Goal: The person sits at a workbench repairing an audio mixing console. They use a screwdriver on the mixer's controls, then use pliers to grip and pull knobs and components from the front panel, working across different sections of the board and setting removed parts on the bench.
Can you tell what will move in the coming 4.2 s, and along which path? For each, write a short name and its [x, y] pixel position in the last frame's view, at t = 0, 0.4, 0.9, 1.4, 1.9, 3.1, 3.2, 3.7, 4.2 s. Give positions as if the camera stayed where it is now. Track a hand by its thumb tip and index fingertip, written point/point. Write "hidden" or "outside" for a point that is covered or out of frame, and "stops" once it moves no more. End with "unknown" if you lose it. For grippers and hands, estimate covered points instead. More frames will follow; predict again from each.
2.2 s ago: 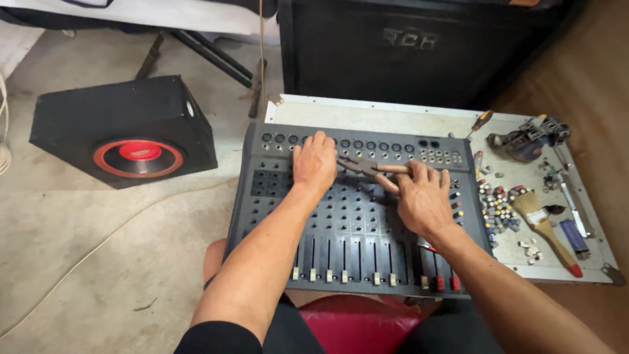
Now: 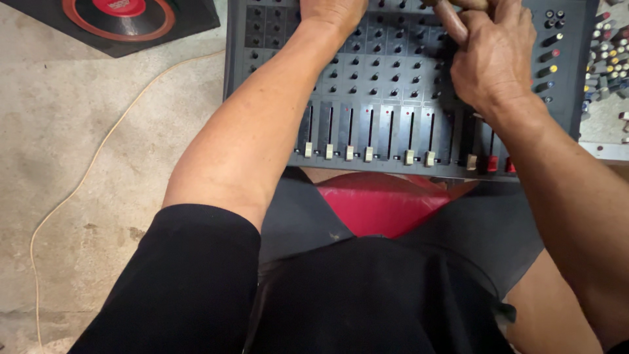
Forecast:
rusty pliers with brown handles: [449, 12] outside [430, 18] [442, 9] [442, 7] outside outside outside outside
right hand: [476, 50]/[463, 33] [464, 34]/[456, 17] [456, 43]/[447, 21] [463, 47]/[449, 20] [454, 35]/[449, 23] outside outside outside outside

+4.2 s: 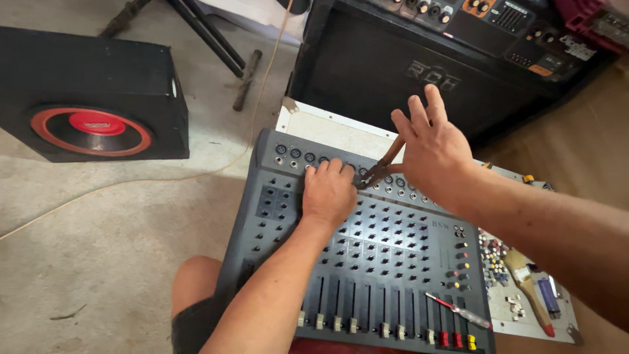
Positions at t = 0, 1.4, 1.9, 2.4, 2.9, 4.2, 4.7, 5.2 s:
rusty pliers with brown handles: [391, 162] [408, 161] [407, 197] [402, 198] stops
right hand: [415, 172]/[410, 146] [431, 169]/[440, 152] [418, 221]/[414, 204] [406, 228]/[407, 209] [403, 224]/[406, 209] [402, 214]/[406, 206] stops

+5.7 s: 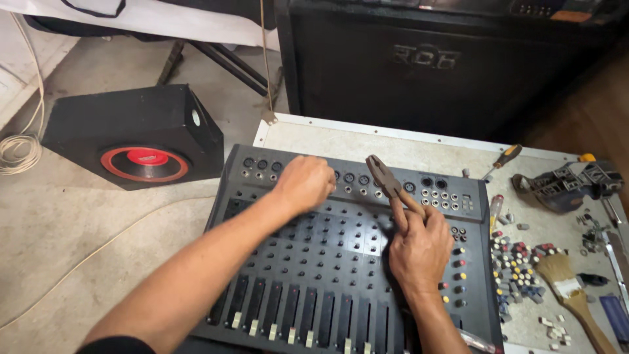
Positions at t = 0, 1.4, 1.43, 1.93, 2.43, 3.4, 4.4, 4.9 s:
rusty pliers with brown handles: [398, 197] [450, 195] [449, 195] [443, 191] [435, 186] [418, 179] [405, 172] [397, 163]
left hand: [331, 188]/[328, 187] [331, 190]/[329, 173] [331, 189]/[331, 174] [340, 186]/[337, 186] [346, 179]/[342, 176] outside [353, 211]/[345, 180] [356, 211]/[348, 181]
right hand: [404, 224]/[406, 212] [425, 230]/[425, 211] [424, 230]/[425, 210] [424, 228]/[424, 207] [428, 225]/[425, 202] [424, 219]/[414, 190] [427, 174]/[435, 165] [421, 170]/[428, 153]

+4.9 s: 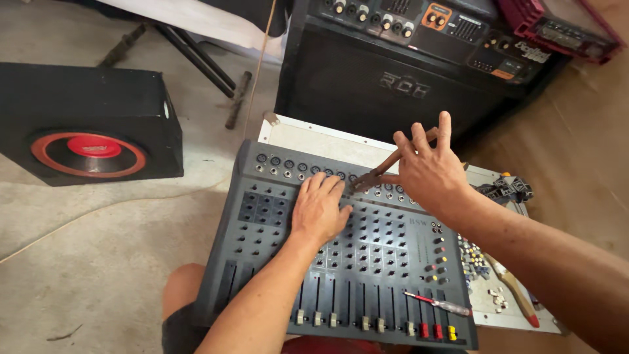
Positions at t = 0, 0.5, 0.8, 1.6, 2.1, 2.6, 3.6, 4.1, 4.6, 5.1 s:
rusty pliers with brown handles: [389, 169] [381, 164] [377, 163] [384, 171] [385, 168] [414, 198] [406, 209] [403, 212] [404, 210] [401, 207]
left hand: [349, 210]/[342, 183] [351, 209]/[344, 183] [352, 209]/[346, 183] [352, 209]/[345, 183] [352, 210]/[345, 183] [346, 207]/[339, 183] [341, 192]/[342, 187] [341, 192]/[338, 189] [339, 190]/[332, 186] [331, 191]/[328, 182]
right hand: [410, 176]/[414, 162] [408, 179]/[403, 158] [399, 177]/[397, 150] [397, 177]/[388, 170] [411, 171]/[409, 162] [416, 223]/[416, 201] [401, 230]/[407, 214] [401, 235]/[407, 220] [402, 229]/[405, 216] [401, 228]/[403, 215]

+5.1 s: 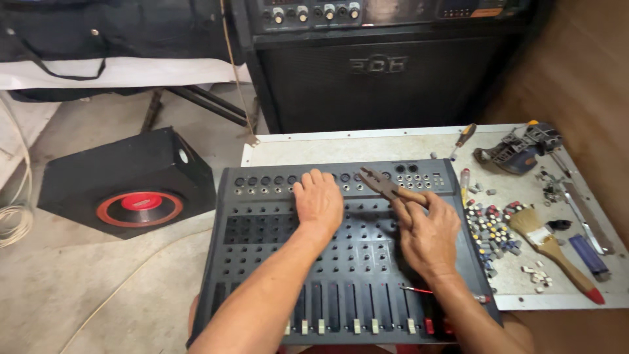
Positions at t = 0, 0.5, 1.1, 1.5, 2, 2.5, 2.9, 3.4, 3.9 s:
rusty pliers with brown handles: [396, 194] [395, 197] [394, 194] [396, 193] [398, 193] [391, 184] [394, 174] [380, 171] [358, 155]
left hand: [330, 193]/[325, 185] [330, 191]/[329, 188] [331, 190]/[328, 184] [326, 189]/[327, 189] [328, 192]/[331, 189] [334, 191]/[336, 178] [342, 193]/[340, 177] [355, 197]/[346, 178] [356, 195]/[348, 178]
right hand: [402, 216]/[401, 202] [399, 217]/[402, 203] [400, 216]/[401, 201] [404, 221]/[403, 201] [408, 224]/[407, 203] [420, 207]/[410, 189] [419, 181]/[422, 167] [389, 177]/[399, 163] [376, 177]/[375, 156]

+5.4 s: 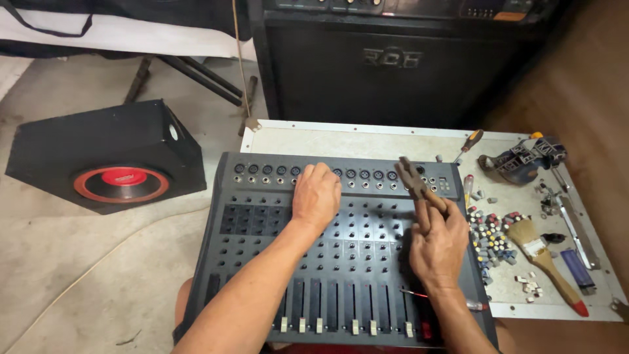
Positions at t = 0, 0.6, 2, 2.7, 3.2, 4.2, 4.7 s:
rusty pliers with brown handles: [422, 193] [425, 194] [419, 192] [418, 191] [417, 192] [416, 191] [407, 189]

